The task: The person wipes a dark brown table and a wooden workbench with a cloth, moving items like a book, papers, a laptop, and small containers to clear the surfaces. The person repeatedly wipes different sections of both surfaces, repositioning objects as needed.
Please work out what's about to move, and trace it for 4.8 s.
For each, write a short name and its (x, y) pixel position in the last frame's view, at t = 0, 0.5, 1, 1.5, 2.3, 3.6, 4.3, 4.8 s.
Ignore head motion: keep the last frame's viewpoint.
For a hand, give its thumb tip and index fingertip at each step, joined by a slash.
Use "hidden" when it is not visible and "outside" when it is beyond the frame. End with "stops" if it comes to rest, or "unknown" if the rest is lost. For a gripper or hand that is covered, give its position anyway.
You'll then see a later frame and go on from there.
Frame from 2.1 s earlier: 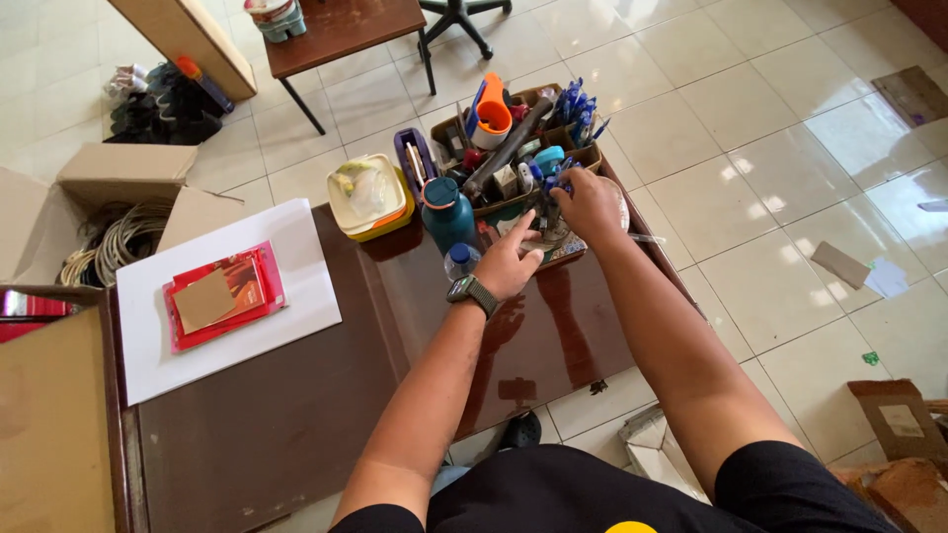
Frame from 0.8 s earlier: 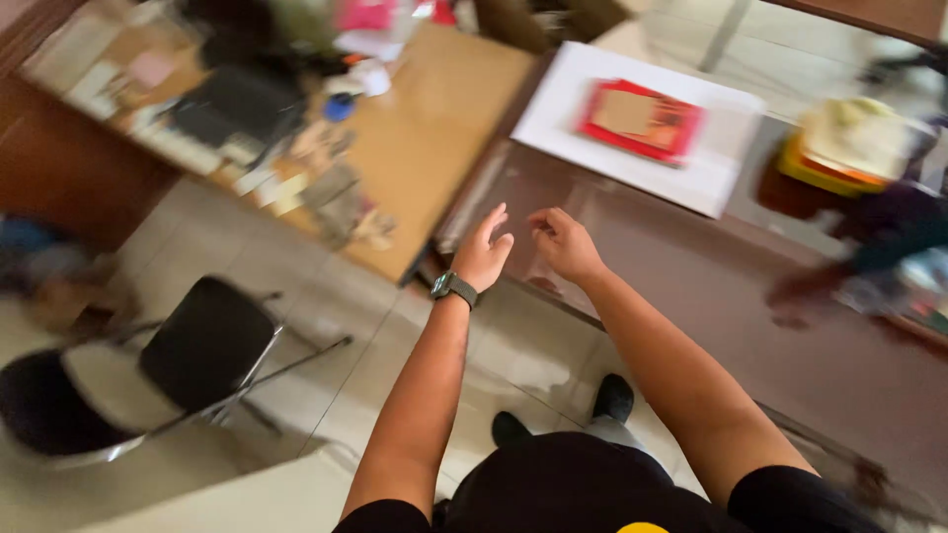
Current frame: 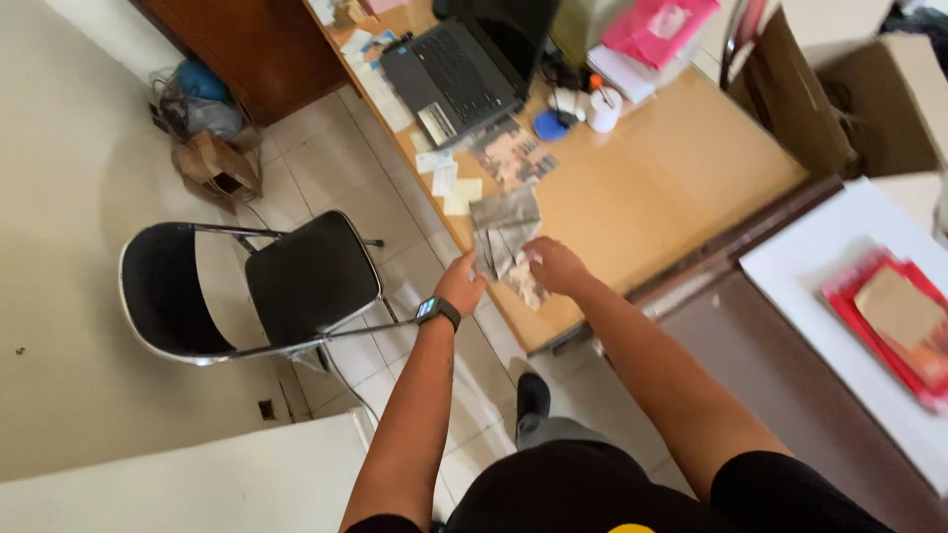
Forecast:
grey cloth: (505, 227) (492, 231) (508, 236) (595, 198) (617, 203) (672, 152) (599, 172) (525, 155)
left hand: (483, 274)/(472, 249) (462, 247)/(453, 226) (493, 220)/(489, 206) (577, 178)/(575, 169) (621, 152)/(630, 133) (635, 137)/(639, 121) (510, 100)/(514, 87) (482, 95)/(488, 83)
right hand: (534, 264)/(523, 248) (510, 256)/(498, 247) (557, 246)/(546, 245) (657, 224)/(638, 220) (580, 206)/(594, 186) (632, 155)/(645, 128) (574, 158)/(603, 144) (495, 146)/(512, 128)

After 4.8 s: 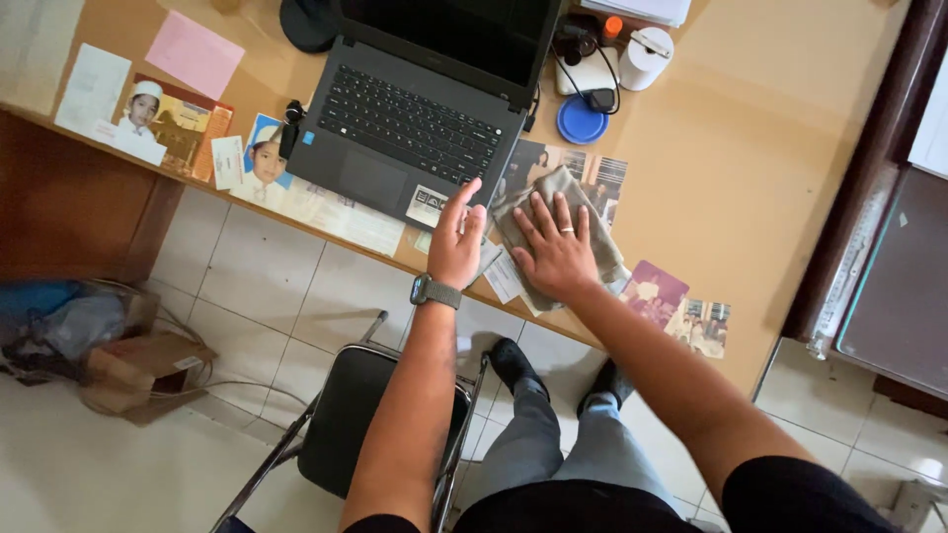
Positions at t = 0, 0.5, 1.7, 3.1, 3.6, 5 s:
grey cloth: (560, 237) (537, 225) (723, 347) (647, 252) stops
small dark bottle: (578, 36) (578, 36) (578, 36) (578, 36) (595, 34) (618, 49)
black power adapter with cable: (608, 27) (608, 27) (608, 27) (608, 27) hidden (564, 15)
left hand: (481, 208)/(476, 180) (451, 237)/(448, 208) (572, 225)/(576, 199) (573, 164)/(568, 135) (598, 142)/(599, 119) (596, 87)/(586, 70)
right hand: (518, 246)/(521, 205) (498, 222)/(510, 182) (675, 357)/(685, 315) (618, 143)/(631, 127) (588, 63)/(589, 59) (650, 87)/(634, 61)

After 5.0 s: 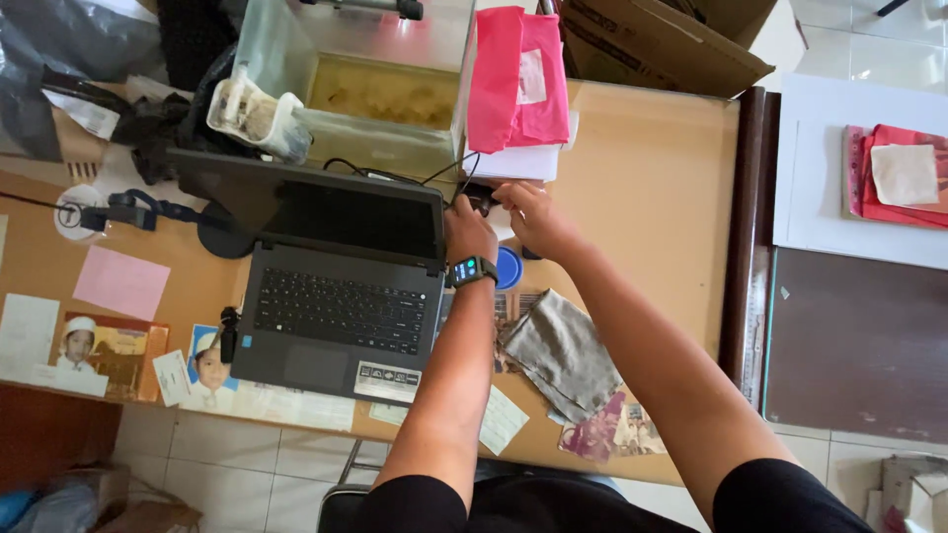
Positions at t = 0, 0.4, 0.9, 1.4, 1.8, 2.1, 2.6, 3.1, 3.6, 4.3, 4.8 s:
small dark bottle: (480, 197) (555, 222) (645, 252) (790, 271) (808, 261) (799, 259) (809, 264) stops
white paper roll: (529, 197) (529, 197) (529, 197) (529, 197) (529, 197) (529, 197) (529, 197) (540, 193) (645, 238) (836, 296) (849, 278)
white rounded case: (501, 222) (501, 222) (501, 222) (501, 222) (501, 222) (501, 222) (506, 211) (507, 210) (572, 219) (778, 324) (796, 320)
left hand: (480, 211)/(467, 200) (490, 222)/(477, 214) (600, 247)/(595, 212) (722, 285)/(725, 254) (711, 271)/(713, 241) (601, 210)/(602, 191) (498, 234)/(491, 197) (506, 227)/(497, 195) (567, 240)/(560, 199) (747, 338)/(768, 298) (758, 333)/(778, 292)
right hand: (520, 212)/(499, 197) (488, 232)/(482, 216) (623, 264)/(648, 245) (763, 277)/(795, 272) (776, 266)/(810, 263) (774, 262)/(809, 258) (559, 247)/(582, 212) (525, 214)/(554, 175) (619, 252)/(663, 226) (796, 301)/(844, 280) (812, 293)/(863, 268)

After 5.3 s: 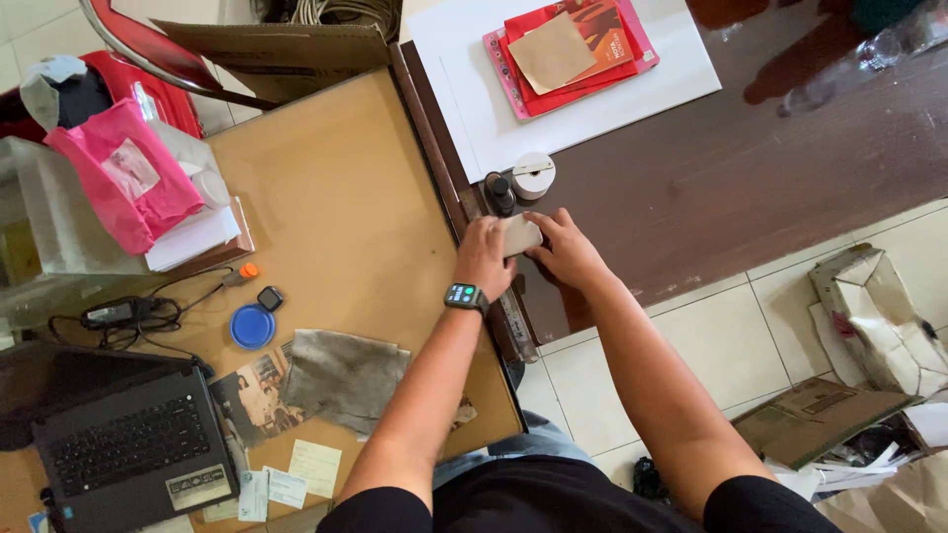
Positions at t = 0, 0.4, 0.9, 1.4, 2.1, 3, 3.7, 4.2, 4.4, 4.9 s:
white rounded case: (518, 234) (525, 221) (535, 218) stops
round blue lid: (252, 326) (252, 326) (252, 326) (270, 325) (288, 330) (461, 248) (525, 228) stops
small orange-capped bottle: (244, 274) (244, 274) (244, 274) (244, 274) (262, 279) (518, 247) (567, 196) (554, 191) stops
small black square device: (270, 298) (270, 298) (270, 298) (282, 304) hidden hidden hidden (583, 194) (591, 208) (579, 205)
left hand: (511, 256)/(502, 220) (513, 249)/(502, 228) (369, 264)/(360, 248) (295, 339)/(257, 310) (288, 323)/(286, 309) (455, 241)/(454, 237) (504, 223)/(493, 229) (497, 230)/(490, 234) (489, 233)/(485, 236) (429, 240)/(430, 243)
right hand: (530, 253)/(526, 212) (550, 233)/(541, 200) (486, 246)/(484, 239) (299, 312)/(270, 293) (279, 286)/(279, 265) (514, 255)/(530, 243) (571, 200)/(573, 191) (577, 207)/(584, 179) (585, 222)/(592, 196) (578, 218)/(580, 191)

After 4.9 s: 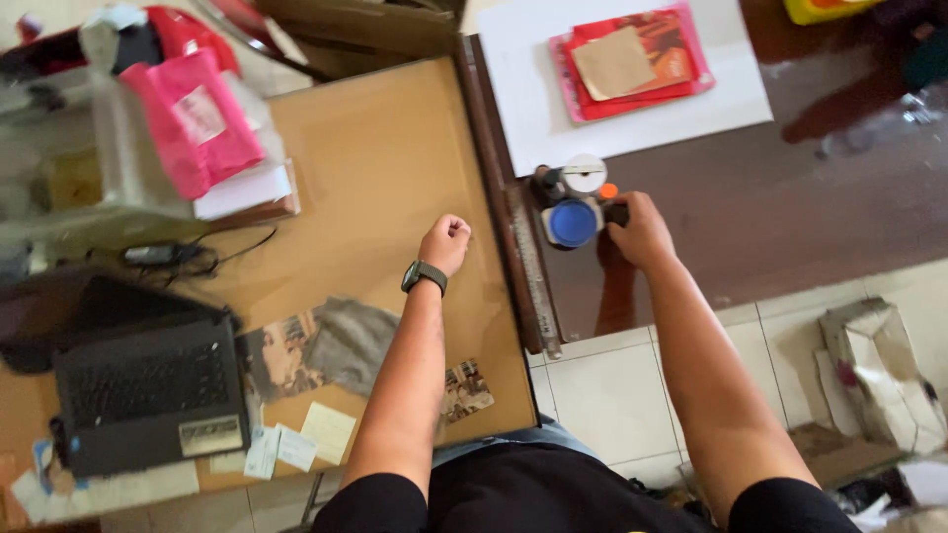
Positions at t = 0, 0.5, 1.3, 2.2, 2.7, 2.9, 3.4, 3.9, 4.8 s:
small black square device: (616, 213) (619, 209) (552, 220) stops
pink plastic packet: (193, 121) (193, 121) (193, 121) (242, 114) (452, 60) (493, 76) (504, 78) stops
brown book topped with white paper: (244, 192) (244, 192) (244, 192) (244, 192) (244, 192) (244, 192) (244, 192) (244, 192) (217, 199)
left hand: (465, 227)/(464, 231) (377, 232)/(376, 232) (267, 227)/(222, 199) (251, 186)/(230, 171) (368, 179)/(343, 147) (398, 182)/(373, 146) (338, 210)/(310, 188) (278, 248)/(268, 241) (270, 261)/(251, 243)
right hand: (613, 225)/(618, 200) (616, 224)/(638, 194) (267, 176)/(303, 143) (313, 145)/(340, 124) (523, 95)/(552, 84) (552, 101)/(580, 91) (562, 95)/(614, 57) (302, 197)/(328, 191) (266, 193)/(296, 186)

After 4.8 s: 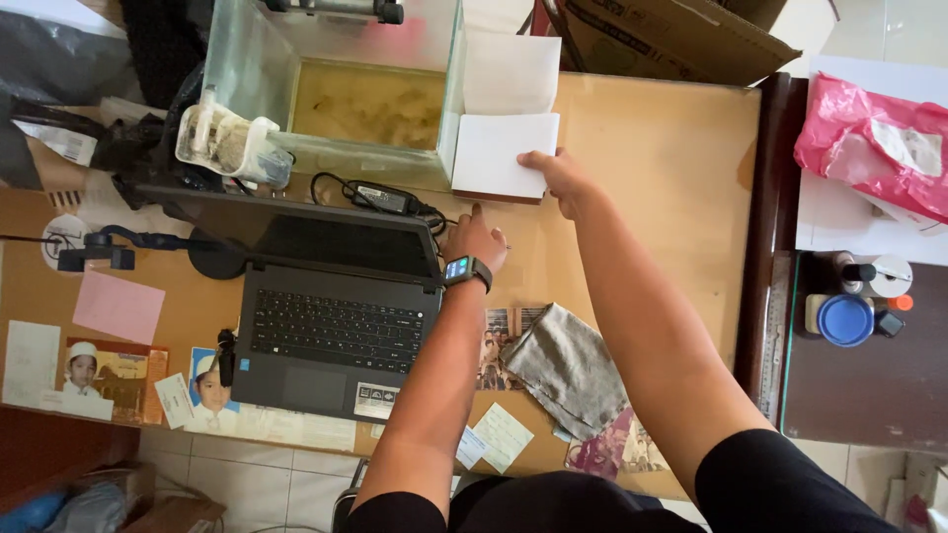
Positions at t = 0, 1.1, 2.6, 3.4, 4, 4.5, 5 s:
brown book topped with white paper: (504, 155) outside outside outside stops
translucent plastic box: (510, 74) (510, 74) (510, 74) (510, 74) (550, 105) (843, 157) outside
left hand: (495, 230)/(474, 201) (884, 288)/(875, 231) (815, 259)/(821, 205) (537, 170)/(510, 124) (535, 165)/(498, 116) (762, 166)/(749, 111) outside
right hand: (522, 159)/(538, 157) outside/(925, 293) (904, 293)/outside (551, 132)/(579, 69) (562, 138)/(598, 68) (789, 213)/(896, 172) outside

